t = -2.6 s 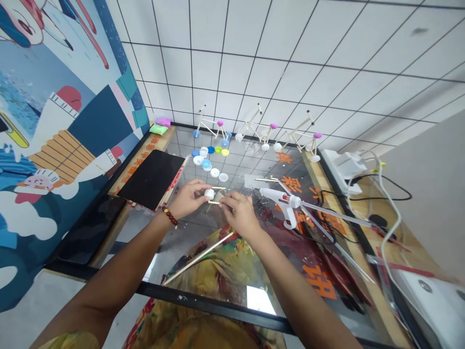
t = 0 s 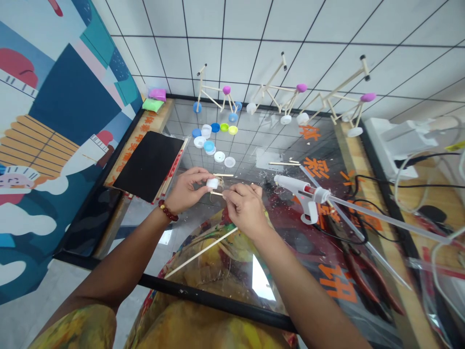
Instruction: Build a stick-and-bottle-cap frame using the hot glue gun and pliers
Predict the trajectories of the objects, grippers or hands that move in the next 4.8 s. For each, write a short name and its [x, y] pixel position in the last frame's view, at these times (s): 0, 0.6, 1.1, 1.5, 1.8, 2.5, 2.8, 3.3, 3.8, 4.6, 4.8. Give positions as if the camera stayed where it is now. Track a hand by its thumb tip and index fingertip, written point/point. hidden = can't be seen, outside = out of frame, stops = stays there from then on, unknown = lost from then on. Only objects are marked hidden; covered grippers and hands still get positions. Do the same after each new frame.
short wooden stick: hidden hidden hidden hidden hidden [249, 191] [249, 191] [249, 191] [249, 191] [237, 185] [235, 185]
left hand: [213, 187]/[217, 179] [211, 188]/[217, 181] [209, 187]/[216, 180] [192, 166]/[200, 175] [199, 171]/[198, 171] [194, 167]/[193, 169] [208, 183]/[215, 175] [195, 169]/[203, 173] stops
right hand: [230, 198]/[222, 199] [229, 198]/[222, 197] [228, 198]/[222, 196] [238, 196]/[231, 190] [235, 200]/[230, 194] [258, 223]/[250, 221] [240, 199]/[235, 194] [257, 205]/[251, 202] [262, 243]/[255, 240] [241, 187]/[240, 192] [239, 186]/[238, 192]

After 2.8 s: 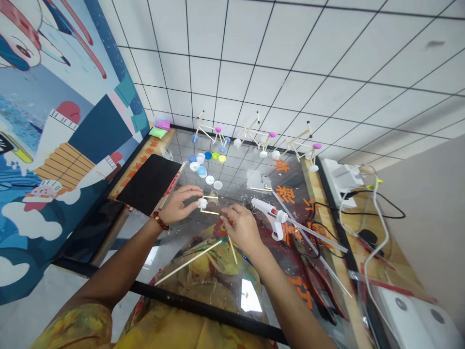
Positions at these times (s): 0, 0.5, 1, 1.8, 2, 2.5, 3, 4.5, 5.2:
short wooden stick: [231, 210] [231, 210] [231, 210] [222, 204] [221, 204] stops
left hand: [200, 202]/[205, 195] [190, 190]/[196, 193] [192, 190]/[191, 193] [191, 190]/[192, 192] [192, 191]/[194, 193] [192, 190]/[194, 190] [194, 206]/[202, 195] stops
right hand: [224, 216]/[220, 212] [235, 221]/[231, 218] [239, 254]/[234, 251] [226, 206]/[226, 210] [224, 205]/[224, 210] [222, 206]/[224, 213] [222, 218]/[218, 194] [223, 216]/[220, 198] [222, 215]/[221, 203]

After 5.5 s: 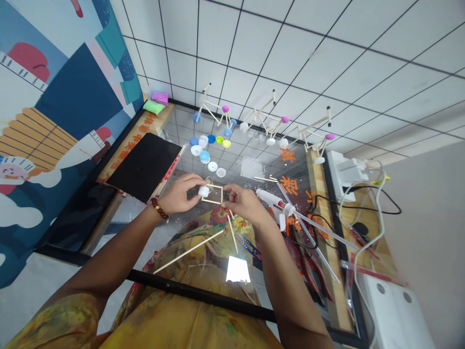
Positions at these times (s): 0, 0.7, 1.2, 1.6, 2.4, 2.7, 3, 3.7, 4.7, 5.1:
right hand: [225, 204]/[222, 192] [223, 206]/[220, 189] [223, 207]/[220, 187] [252, 238]/[251, 233] [266, 217]/[272, 212] [265, 217]/[272, 215] [264, 213]/[270, 209] [268, 215]/[273, 213] [226, 203]/[224, 195] [226, 205]/[222, 193]

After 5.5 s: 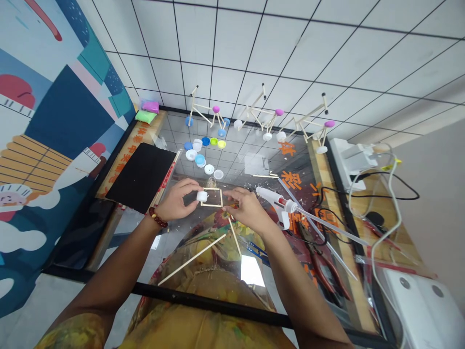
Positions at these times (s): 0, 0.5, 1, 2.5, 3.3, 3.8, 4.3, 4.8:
right hand: [225, 208]/[221, 196] [221, 213]/[219, 185] [219, 209]/[216, 189] [223, 207]/[218, 192] [226, 209]/[222, 195] [225, 207]/[221, 194] [253, 236]/[255, 236] [276, 226]/[294, 223]

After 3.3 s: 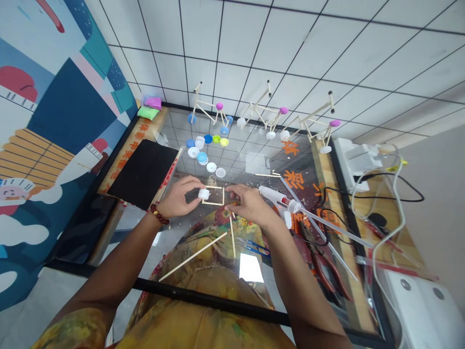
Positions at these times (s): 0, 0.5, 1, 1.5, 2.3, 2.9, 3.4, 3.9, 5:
left hand: [200, 198]/[207, 188] [200, 198]/[206, 188] [196, 197]/[206, 187] [194, 199]/[203, 186] [206, 206]/[212, 190] [208, 204]/[212, 185] [208, 205]/[212, 185] [199, 197]/[205, 187] [200, 198]/[207, 188]
right hand: [228, 207]/[224, 193] [227, 206]/[223, 193] [255, 234]/[257, 235] [279, 225]/[297, 222] [230, 205]/[225, 204] [229, 205]/[224, 206] [229, 204]/[224, 200] [231, 202]/[223, 197] [237, 214]/[230, 210]

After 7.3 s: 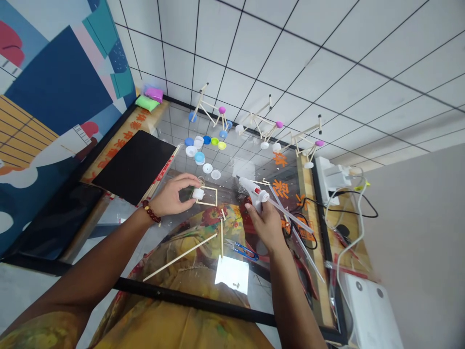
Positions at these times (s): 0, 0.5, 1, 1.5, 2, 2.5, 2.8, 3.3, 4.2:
left hand: [194, 198]/[202, 188] [192, 198]/[200, 189] [195, 198]/[202, 189] [195, 198]/[202, 189] [194, 198]/[202, 190] [194, 198]/[202, 190] [195, 198]/[202, 190] [195, 199]/[203, 189] [187, 177]/[191, 176]
right hand: [249, 207]/[253, 199] [230, 214]/[220, 202] [229, 214]/[216, 202] [227, 214]/[215, 201] [227, 213]/[216, 200] [226, 211]/[214, 199] [226, 211]/[215, 197] [226, 210]/[215, 197] [246, 196]/[247, 191]

